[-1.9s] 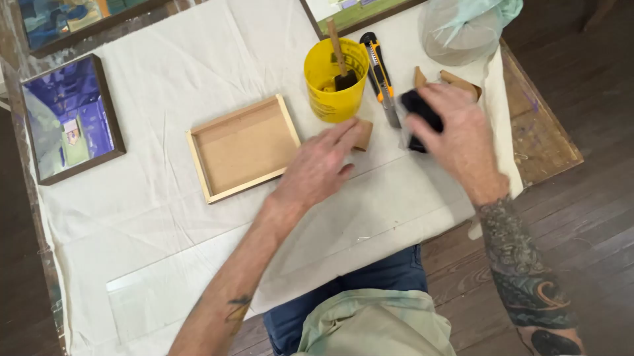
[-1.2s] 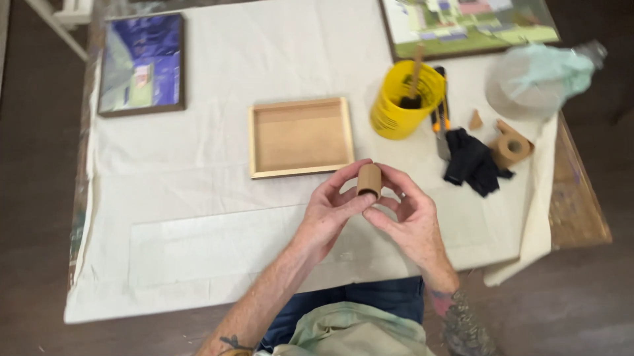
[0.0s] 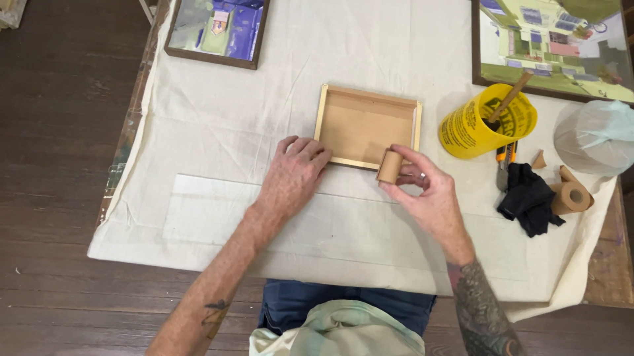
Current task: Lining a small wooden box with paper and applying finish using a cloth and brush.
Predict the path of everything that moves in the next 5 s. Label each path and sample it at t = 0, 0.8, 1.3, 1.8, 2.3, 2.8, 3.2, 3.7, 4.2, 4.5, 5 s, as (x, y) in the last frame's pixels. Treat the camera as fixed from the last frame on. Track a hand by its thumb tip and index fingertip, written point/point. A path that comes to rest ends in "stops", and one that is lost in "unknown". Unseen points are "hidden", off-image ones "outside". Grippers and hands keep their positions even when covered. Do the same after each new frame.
curled brown paper tape strip: (389, 167) (346, 155) (325, 144) (325, 148) (328, 149) (329, 150) (333, 149) (334, 152) (359, 155) (368, 157) (368, 158)
left hand: (323, 169)/(328, 159) (340, 161)/(339, 134) (314, 155)/(303, 155) (310, 168)/(300, 160) (313, 165)/(311, 159) (311, 167)/(305, 166) (311, 167)/(307, 164) (311, 166)/(307, 165) (311, 163)/(301, 164) (311, 168)/(302, 163) (312, 167)/(309, 161)
right hand: (384, 189)/(397, 148) (342, 175)/(346, 132) (326, 164)/(326, 126) (326, 164)/(323, 128) (331, 165)/(328, 133) (330, 164)/(330, 132) (341, 164)/(334, 130) (341, 166)/(336, 133) (398, 178)/(396, 135) (423, 181)/(408, 154) (434, 182)/(411, 160)

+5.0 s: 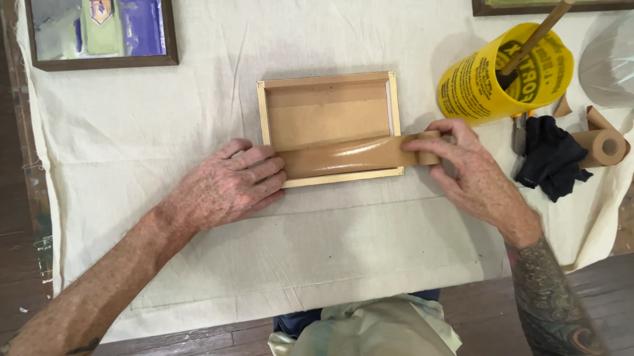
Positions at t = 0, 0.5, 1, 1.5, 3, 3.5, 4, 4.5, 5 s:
curled brown paper tape strip: (352, 156) (355, 156) (340, 160) (341, 159) (337, 159) (347, 157) (392, 148) (416, 151) (442, 184)
left hand: (283, 185)/(277, 177) (285, 182)/(277, 179) (286, 188)/(273, 183) (286, 184)/(270, 185) (286, 188)/(272, 185) (312, 162)/(280, 172) (366, 158)/(377, 132) (398, 165)/(393, 144) (443, 174)/(437, 154)
right hand: (437, 170)/(405, 146) (433, 167)/(411, 142) (398, 159)/(391, 148) (394, 164)/(392, 157) (392, 166)/(394, 162) (393, 165)/(387, 137) (409, 163)/(406, 151) (434, 168)/(423, 161) (456, 177)/(454, 156)

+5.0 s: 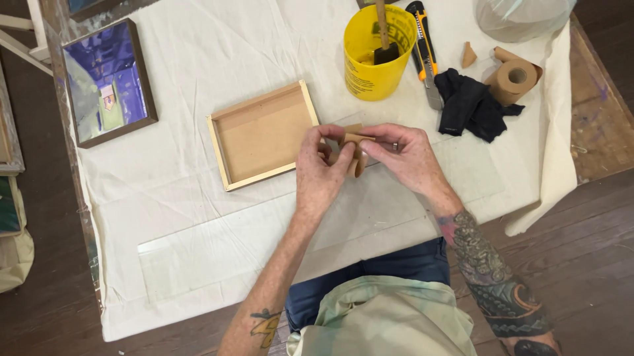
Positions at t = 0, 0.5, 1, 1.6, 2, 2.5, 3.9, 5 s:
curled brown paper tape strip: (355, 154) (357, 143) (356, 143) (356, 137) (356, 139) (361, 143) (361, 154) (361, 153)
left hand: (352, 146)/(344, 131) (349, 130)/(347, 121) (349, 131)/(346, 121) (347, 126)/(342, 119) (346, 126)/(341, 119) (353, 133)/(341, 123) (360, 136)/(346, 133) (361, 135)/(353, 122)
right hand: (361, 145)/(358, 129) (362, 127)/(364, 118) (362, 126)/(363, 119) (367, 128)/(374, 117) (367, 124)/(373, 110) (384, 129)/(381, 123) (359, 130)/(358, 123) (357, 129)/(358, 122)

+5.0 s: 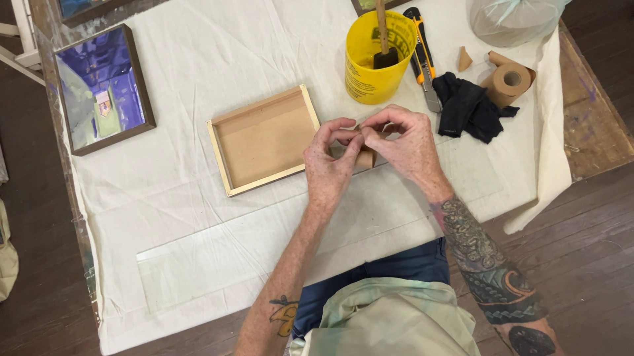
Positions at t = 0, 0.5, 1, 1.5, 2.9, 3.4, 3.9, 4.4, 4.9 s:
curled brown paper tape strip: (365, 154) (364, 151) (363, 146) (366, 145) (374, 145) (357, 144) (358, 138) (359, 143) (364, 143)
black and orange utility knife: (422, 59) (422, 59) (422, 59) (422, 59) (422, 59) (420, 45) (526, 89) (462, 108) (433, 104)
left hand: (364, 137)/(356, 124) (365, 135)/(360, 121) (360, 137)/(355, 120) (356, 141)/(356, 119) (364, 143)/(367, 141) (344, 146)/(349, 134) (348, 134)/(354, 129) (351, 140)/(357, 128) (365, 140)/(365, 128)
right hand: (360, 131)/(361, 124) (365, 131)/(368, 125) (372, 135)/(373, 120) (363, 135)/(363, 127) (391, 133)/(391, 133) (408, 66)/(431, 49) (490, 78)/(499, 69) (428, 113)/(437, 113) (405, 108)/(408, 112)

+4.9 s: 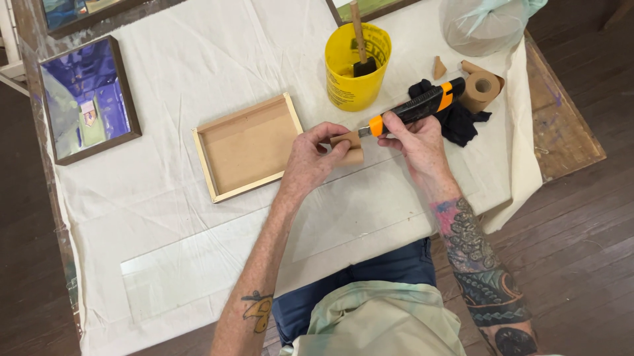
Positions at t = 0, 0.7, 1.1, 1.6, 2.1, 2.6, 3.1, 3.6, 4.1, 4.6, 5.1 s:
curled brown paper tape strip: (348, 148) (349, 149) (349, 150) (348, 153) (349, 154) (345, 138) (430, 146) (583, 183) (595, 186) (589, 185) (585, 185)
small brown paper tape offcut roll: hidden hidden hidden hidden hidden (346, 154) (340, 141) stops
black and orange utility knife: (411, 110) (413, 110) (417, 112) (417, 114) (410, 118) (433, 83) (385, 85) stops
left hand: (348, 145)/(348, 133) (352, 145)/(351, 135) (352, 146)/(351, 135) (353, 147)/(353, 136) (355, 151)/(356, 139) (341, 148)/(344, 120) (429, 139)/(446, 126) (579, 174)/(596, 161) (591, 172)/(593, 167) (599, 170)/(598, 170) (601, 168)/(598, 167)
right hand: (385, 114)/(388, 117) (384, 116)/(381, 115) (388, 118)/(386, 114) (388, 120)/(388, 112) (383, 122)/(386, 114) (405, 98)/(436, 66) (410, 201)/(437, 125) (562, 187)/(602, 174) (572, 190)/(613, 178) (559, 195)/(589, 184) (569, 206)/(581, 192)

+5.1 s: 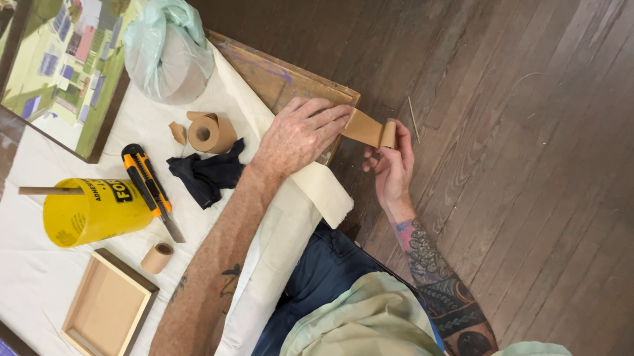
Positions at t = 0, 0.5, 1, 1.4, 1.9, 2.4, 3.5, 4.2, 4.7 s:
curled brown paper tape strip: (369, 131) (364, 134) (364, 131) (364, 130) (365, 132) (371, 131) (341, 116) (316, 99) (312, 93)
left hand: (346, 124)/(348, 120) (345, 124)/(349, 119) (345, 126)/(349, 121) (343, 126)/(348, 121) (341, 126)/(346, 122) (343, 124)/(348, 120) (311, 103)/(312, 99) (290, 87)/(279, 77) (277, 77)/(269, 70)
right hand: (384, 148)/(389, 122) (375, 139)/(390, 146) (380, 143)/(379, 135) (376, 143)/(375, 129) (383, 142)/(380, 129) (385, 147)/(388, 129) (367, 132)/(366, 131) (353, 119)/(357, 120) (348, 109)/(356, 98)

